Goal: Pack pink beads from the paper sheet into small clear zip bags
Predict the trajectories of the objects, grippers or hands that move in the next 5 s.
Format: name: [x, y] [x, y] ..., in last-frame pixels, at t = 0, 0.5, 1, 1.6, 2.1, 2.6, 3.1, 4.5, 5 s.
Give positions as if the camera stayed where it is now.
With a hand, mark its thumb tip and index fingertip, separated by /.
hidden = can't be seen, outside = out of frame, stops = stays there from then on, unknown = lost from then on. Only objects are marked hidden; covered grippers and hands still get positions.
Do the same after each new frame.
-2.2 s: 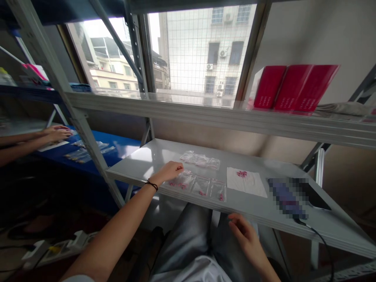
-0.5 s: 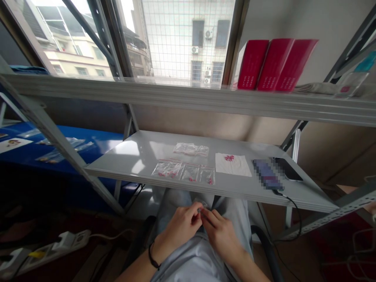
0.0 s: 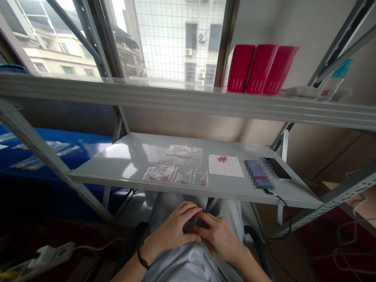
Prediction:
small clear zip bag: [194, 222] [195, 220] [220, 165] [215, 164] [212, 164] [215, 163] stops
left hand: [200, 242]/[204, 211] [201, 234]/[203, 213] [228, 161]/[226, 157] [220, 159]/[219, 158] [216, 158]/[217, 158] [221, 159]/[219, 157] [221, 158]/[220, 157] stops
right hand: [199, 237]/[190, 229] [215, 217]/[202, 213] [225, 161]/[221, 161] [225, 162]/[221, 161] [224, 161]/[220, 161] [223, 159]/[220, 161] [228, 149]/[223, 151] [225, 160]/[223, 161] [228, 155]/[225, 156]

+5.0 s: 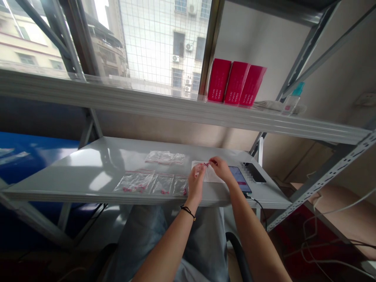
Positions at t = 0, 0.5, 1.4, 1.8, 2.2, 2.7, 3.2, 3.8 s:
small clear zip bag: [199, 171] [202, 171] [198, 171] [197, 174] [198, 172] [209, 186] [202, 198] [185, 231]
left hand: [204, 167]/[204, 164] [209, 167]/[207, 168] [201, 165]/[203, 167] [197, 166]/[200, 166] [202, 166]/[202, 165] [216, 190]/[218, 178] [199, 194]/[209, 195] [185, 224]/[185, 231]
right hand: [211, 161]/[208, 162] [202, 173]/[199, 172] [210, 172]/[206, 172] [207, 190]/[202, 188] [206, 191]/[202, 196] [217, 179]/[214, 182] [211, 192]/[203, 195] [196, 231]/[194, 233]

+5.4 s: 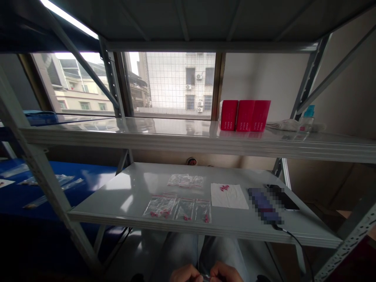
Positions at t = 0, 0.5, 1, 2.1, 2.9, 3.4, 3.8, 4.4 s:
small clear zip bag: hidden hidden outside [150, 204] stops
small clear zip bag: hidden hidden hidden [178, 181] [204, 270] [196, 274] [196, 280] outside

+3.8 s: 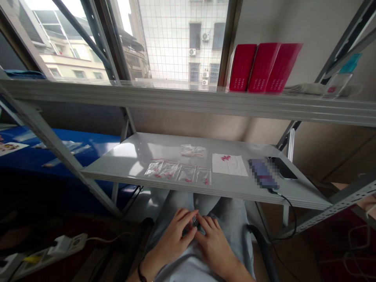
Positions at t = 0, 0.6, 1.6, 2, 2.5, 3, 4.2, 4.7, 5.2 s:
small clear zip bag: [194, 223] [192, 233] [216, 164] [217, 164] [218, 164] [219, 164] [217, 164] [217, 164] [221, 163]
left hand: [192, 228]/[200, 213] [196, 253]/[201, 225] [218, 156]/[221, 158] [219, 157]/[221, 158] [220, 157]/[223, 160] [225, 159]/[225, 158] [218, 157]/[221, 159] [217, 157]/[221, 158] [221, 159]/[227, 159]
right hand: [198, 240]/[188, 228] [201, 252]/[191, 247] [227, 157]/[225, 159] [229, 156]/[227, 157] [229, 158]/[227, 160] [230, 155]/[227, 157] [224, 158]/[222, 160] [224, 158]/[222, 160] [225, 148]/[224, 151]

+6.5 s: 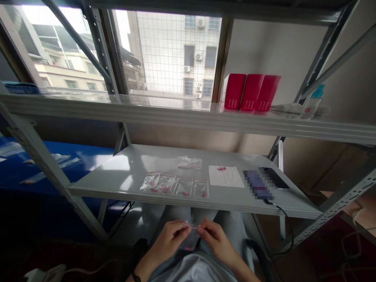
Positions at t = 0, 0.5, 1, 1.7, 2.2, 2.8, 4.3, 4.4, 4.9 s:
small clear zip bag: [191, 237] [192, 241] [194, 242] [185, 186] stops
small clear zip bag: hidden hidden hidden [189, 163] [192, 163] [197, 243] [194, 242] [196, 238] [220, 174]
left hand: [190, 227]/[190, 238] [192, 230]/[189, 244] [195, 239]/[190, 255] [185, 174]/[181, 177] [185, 158]/[186, 161] [192, 238]/[197, 243] [197, 258]/[200, 232] [201, 252]/[202, 228] [227, 170]/[226, 168]
right hand: [197, 228]/[198, 238] [198, 232]/[200, 241] [194, 240]/[203, 250] [217, 219]/[224, 230] [217, 224]/[222, 232] [207, 257]/[198, 256] [210, 262]/[200, 255] [220, 235]/[211, 231] [230, 168]/[224, 165]

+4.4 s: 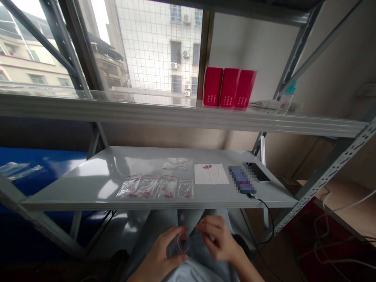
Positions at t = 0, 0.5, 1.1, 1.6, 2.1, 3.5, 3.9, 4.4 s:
small clear zip bag: [180, 243] [204, 173] [201, 176] [201, 176] [201, 177] [201, 176] [203, 176] [209, 178]
left hand: [185, 257]/[187, 231] [210, 168]/[210, 166] [205, 170]/[206, 169] [206, 170]/[207, 169] [205, 170]/[207, 170] [205, 170]/[206, 170] [210, 172]/[208, 169] [218, 176]/[212, 169]
right hand: [203, 236]/[194, 233] [216, 165]/[210, 162] [214, 166]/[210, 166] [217, 166]/[211, 164] [213, 167]/[210, 164] [212, 166]/[211, 167] [214, 163]/[212, 165] [213, 170]/[211, 172]

